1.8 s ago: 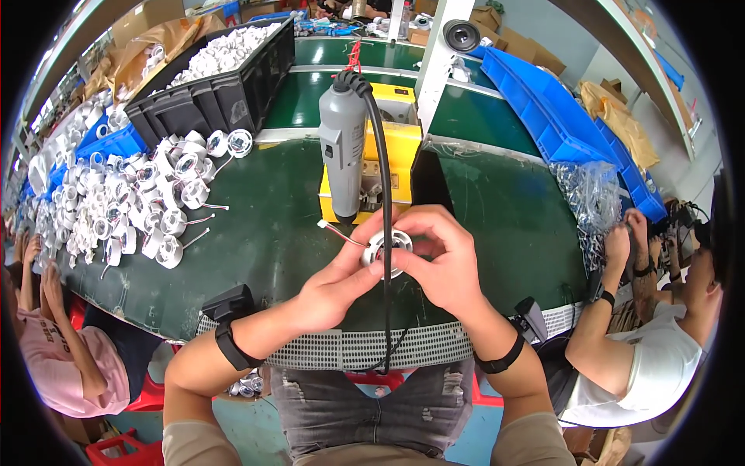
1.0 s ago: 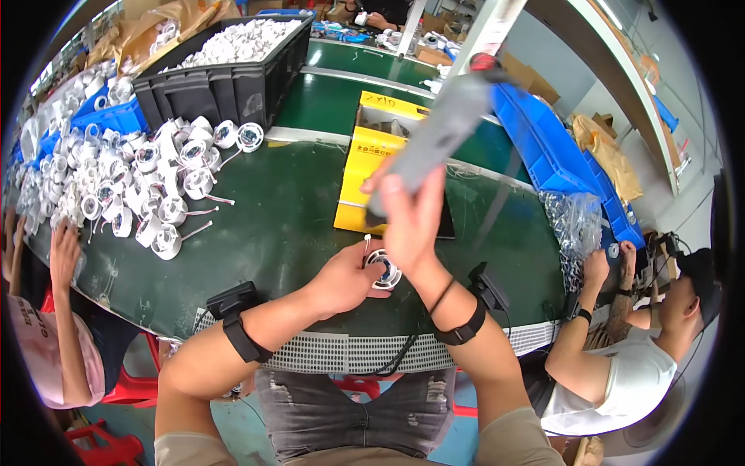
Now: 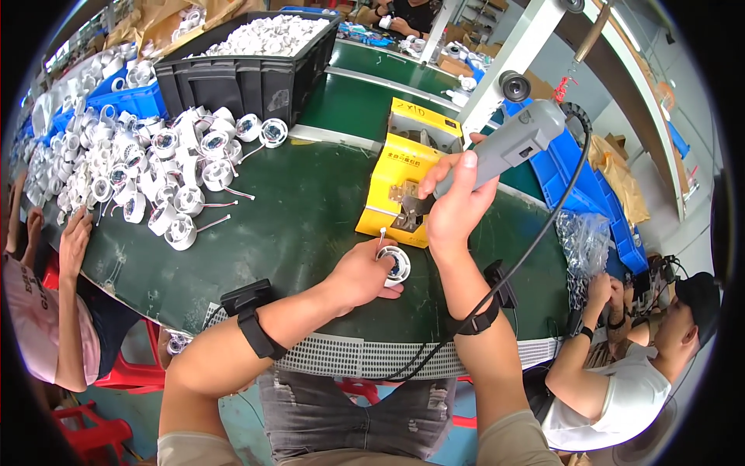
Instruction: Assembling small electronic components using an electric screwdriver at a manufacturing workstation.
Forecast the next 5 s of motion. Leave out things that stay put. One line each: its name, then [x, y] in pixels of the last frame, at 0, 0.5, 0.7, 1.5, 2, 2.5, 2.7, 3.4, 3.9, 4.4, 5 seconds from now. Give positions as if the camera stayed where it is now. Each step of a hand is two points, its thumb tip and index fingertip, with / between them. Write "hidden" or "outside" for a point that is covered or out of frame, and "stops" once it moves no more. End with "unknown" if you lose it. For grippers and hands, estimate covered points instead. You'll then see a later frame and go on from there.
gray electric screwdriver: [495, 154] [494, 151] [497, 157] [470, 179] [471, 180] [499, 186] [578, 149] [508, 150] [495, 147] [482, 184] [486, 188]
left hand: [395, 258]/[398, 251] [395, 259]/[399, 252] [388, 250]/[394, 244] [386, 248]/[392, 244] [386, 247]/[394, 246] [385, 247]/[392, 245] [387, 248]/[394, 245] stops
right hand: [471, 150]/[470, 134] [465, 151]/[465, 133] [466, 159]/[465, 140] [436, 192]/[438, 168] [433, 195]/[438, 170] [472, 194]/[474, 159] [570, 134]/[575, 112] [484, 144]/[473, 129] [467, 142]/[460, 134] [458, 185]/[445, 169] [454, 189]/[444, 178]

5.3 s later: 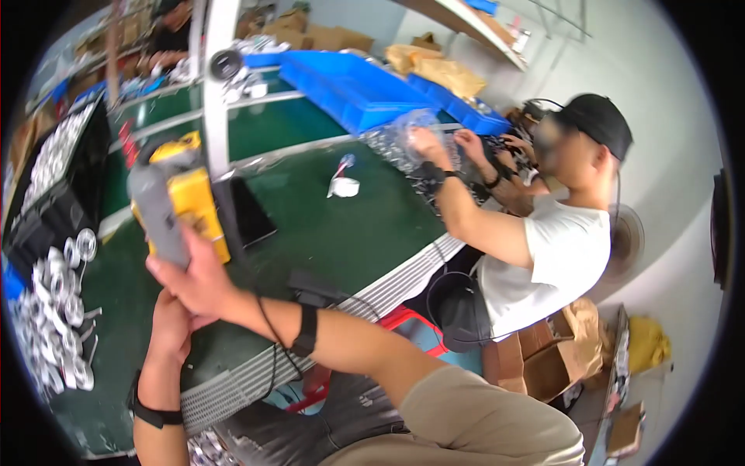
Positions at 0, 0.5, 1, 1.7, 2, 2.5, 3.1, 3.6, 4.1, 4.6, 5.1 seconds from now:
white round housing with wired board: [151, 282] [75, 276] [80, 266] stops
white round housing with wired board: [345, 186] [345, 186] [268, 201] [204, 310] [203, 302] [204, 297] [203, 315] [208, 307] [197, 294] [189, 287] [200, 293]
left hand: [191, 286]/[201, 275] [85, 281]/[60, 260] [194, 317]/[203, 309] [193, 295]/[224, 283] [185, 282]/[216, 272] [211, 316]/[217, 267] [186, 280]/[222, 290] [187, 271]/[226, 285] [175, 271]/[208, 258] [165, 277]/[183, 242] [189, 282]/[202, 248]
right hand: [152, 262]/[156, 235] [294, 171]/[315, 152] [245, 209]/[256, 174] [238, 306]/[218, 282] [234, 296]/[223, 289] [232, 295]/[226, 292] [242, 304]/[241, 294] [222, 301]/[223, 287] [230, 296]/[219, 284] [224, 291]/[211, 274] [218, 294]/[214, 280]

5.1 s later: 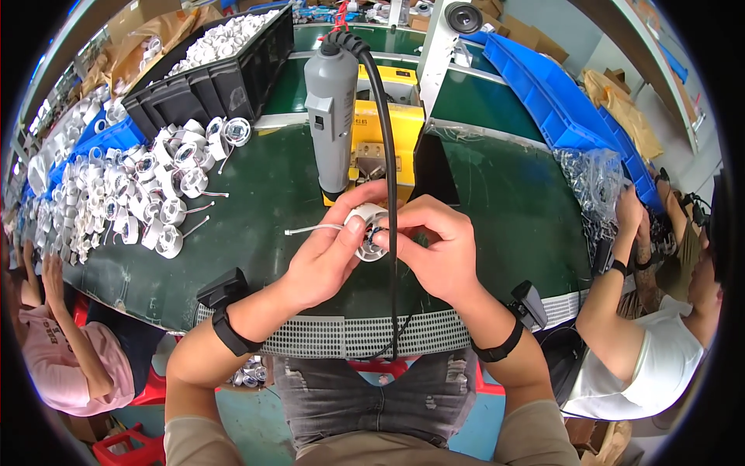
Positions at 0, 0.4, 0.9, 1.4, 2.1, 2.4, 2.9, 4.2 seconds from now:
gray electric screwdriver: [332, 120] [332, 120] [332, 120] [426, 82] [417, 76] [425, 117] [407, 138] [407, 129]
white round housing with wired board: [369, 232] [372, 234] [368, 230] [363, 238] [361, 234] [359, 231] [359, 234] [214, 172]
left hand: [360, 215]/[384, 186] [348, 221]/[364, 171] [375, 231]/[387, 193] [377, 234]/[388, 221] [372, 231]/[383, 219] [371, 224]/[380, 215] [368, 226]/[374, 214] [275, 204]/[268, 172]
right hand: [381, 240]/[385, 223] [379, 233]/[392, 199] [398, 191]/[405, 163] [392, 99]/[419, 62] [394, 91]/[406, 75] [402, 127]/[410, 102] [385, 155]/[392, 124] [364, 164]/[387, 134]

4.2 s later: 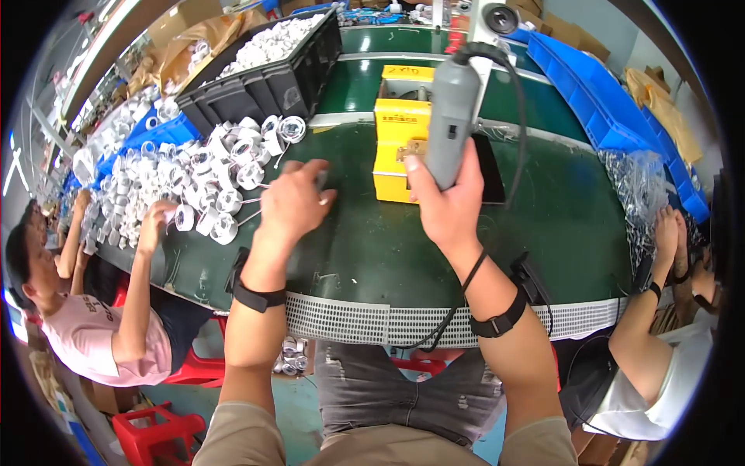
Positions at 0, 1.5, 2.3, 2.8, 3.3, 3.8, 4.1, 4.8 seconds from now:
gray electric screwdriver: [449, 126] [451, 166] [421, 160] [415, 140] [404, 106] [409, 126] [394, 123] [394, 123]
tiny metal screw: hidden [412, 228] [353, 281] [351, 280] [374, 167] [402, 206] [392, 214] [396, 205]
left hand: [327, 197]/[321, 167] [410, 233]/[402, 229] [357, 262]/[358, 249] [337, 285]/[341, 279] [372, 174]/[371, 171] [386, 205]/[384, 194] [388, 213]/[387, 208] [385, 208]/[386, 203]
right hand: [412, 159]/[432, 131] [432, 121]/[420, 129] [384, 172]/[390, 163] [373, 171]/[385, 159] [385, 160]/[414, 122] [416, 209]/[417, 186] [400, 222]/[397, 196] [403, 213]/[404, 197]

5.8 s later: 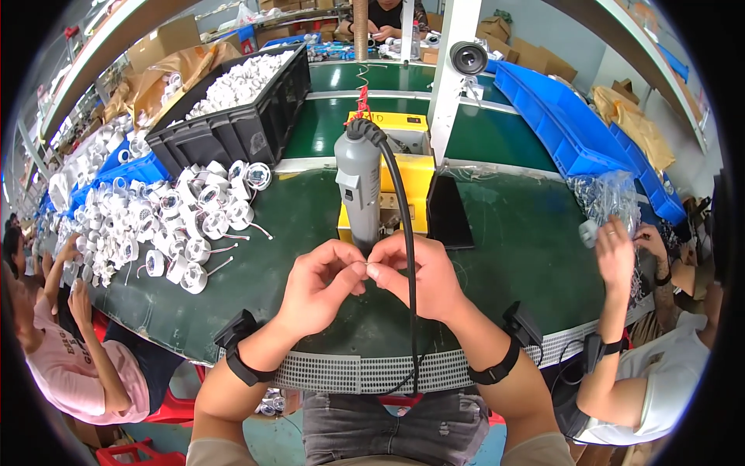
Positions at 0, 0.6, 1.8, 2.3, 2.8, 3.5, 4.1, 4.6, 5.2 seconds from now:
gray electric screwdriver: [359, 186] [359, 186] [359, 186] [359, 186] [359, 186] [359, 186] [359, 186] [359, 186] [428, 163]
white round housing with wired board: [589, 233] [589, 233] [362, 295] [359, 297] [366, 300] [360, 283] [372, 295] [382, 295] [365, 291]
left hand: [358, 266]/[361, 265] [278, 178]/[285, 179] [379, 326]/[388, 267] [363, 269]/[384, 271] [371, 274]/[394, 278] [361, 269]/[382, 258] [376, 296]/[400, 261] [396, 306]/[404, 263] [384, 287]/[395, 272]
right hand: [373, 269]/[374, 262] [524, 239]/[540, 223] [423, 300]/[411, 278] [407, 322]/[406, 315] [399, 328]/[401, 321] [409, 296]/[417, 282] [396, 305]/[398, 288] [399, 288]/[405, 271] [416, 181]/[439, 138]

